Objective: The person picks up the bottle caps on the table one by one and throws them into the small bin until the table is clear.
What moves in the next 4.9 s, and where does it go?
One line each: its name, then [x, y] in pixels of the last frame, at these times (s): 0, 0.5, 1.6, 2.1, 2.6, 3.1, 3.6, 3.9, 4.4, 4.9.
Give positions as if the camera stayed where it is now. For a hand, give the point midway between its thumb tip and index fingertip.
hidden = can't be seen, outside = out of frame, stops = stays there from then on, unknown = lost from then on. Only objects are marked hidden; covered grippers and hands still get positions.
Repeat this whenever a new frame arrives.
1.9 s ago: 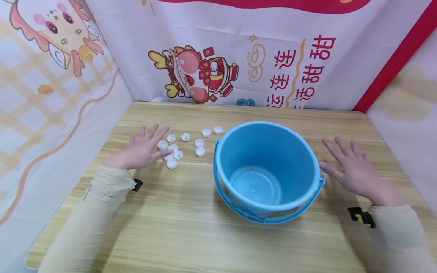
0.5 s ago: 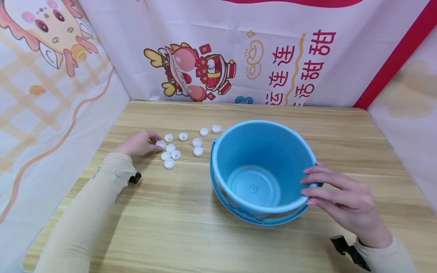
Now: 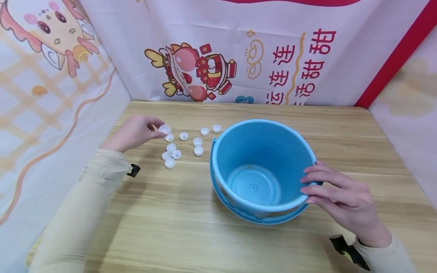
white bottle cap: [165, 130] [205, 131] [237, 187] hidden hidden hidden hidden hidden hidden hidden
left hand: [164, 132] [202, 133] [231, 151] [199, 146] [170, 144] [158, 150] [162, 151] [162, 154] [167, 156] [168, 157]

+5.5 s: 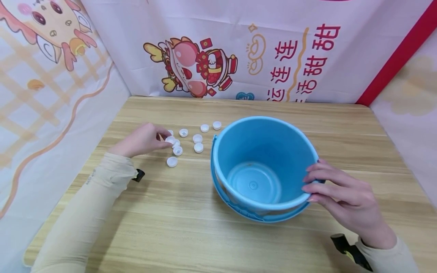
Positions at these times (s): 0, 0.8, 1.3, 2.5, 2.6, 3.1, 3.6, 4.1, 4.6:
white bottle cap: [170, 140] [192, 138] [226, 143] [234, 186] stops
left hand: [169, 143] [192, 140] [224, 148] [217, 144] [211, 144] [196, 149] [185, 154] [176, 161] [176, 163]

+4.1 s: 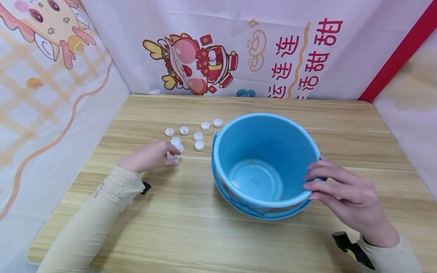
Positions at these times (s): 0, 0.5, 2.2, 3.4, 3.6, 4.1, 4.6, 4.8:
white bottle cap: [173, 159] [174, 159] [183, 156] [202, 138] [214, 134] [252, 135] [244, 185] [244, 185]
left hand: [176, 160] [176, 161] [184, 157] [206, 144] [216, 140] [251, 139] [236, 135] [209, 130]

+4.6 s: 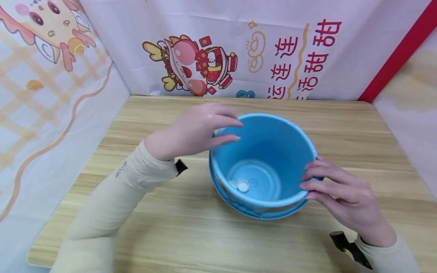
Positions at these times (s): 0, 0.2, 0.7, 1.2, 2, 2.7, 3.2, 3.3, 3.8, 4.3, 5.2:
white bottle cap: hidden [178, 150] [178, 150] [178, 149] [177, 150] [178, 127] [201, 125] [207, 126] [220, 130] [225, 133] [238, 176]
left hand: [235, 136] [208, 131] [176, 147] [177, 152] [177, 151] [178, 130] [203, 127] [208, 128] [221, 132] [226, 135] [211, 128]

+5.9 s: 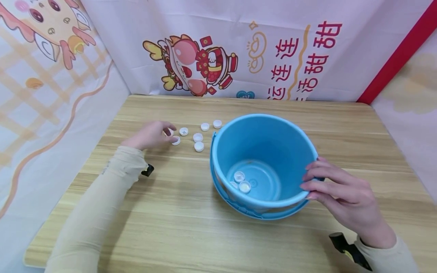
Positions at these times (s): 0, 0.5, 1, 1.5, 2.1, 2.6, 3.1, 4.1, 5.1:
white bottle cap: [175, 140] [175, 140] [176, 140] [179, 132] [196, 128] [215, 130] [245, 140] [252, 155] [266, 195]
left hand: [174, 135] [174, 138] [176, 141] [179, 134] [197, 131] [216, 133] [245, 145] [250, 155] [227, 133]

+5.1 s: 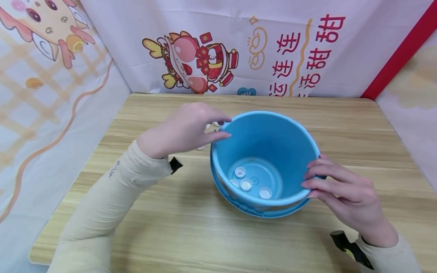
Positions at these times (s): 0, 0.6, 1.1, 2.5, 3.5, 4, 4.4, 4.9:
white bottle cap: [169, 131] [169, 131] [170, 131] [182, 117] [205, 117] [249, 116] [266, 142] [252, 174]
left hand: [226, 131] [175, 121] [173, 131] [185, 118] [207, 119] [252, 120] [270, 129] [241, 116]

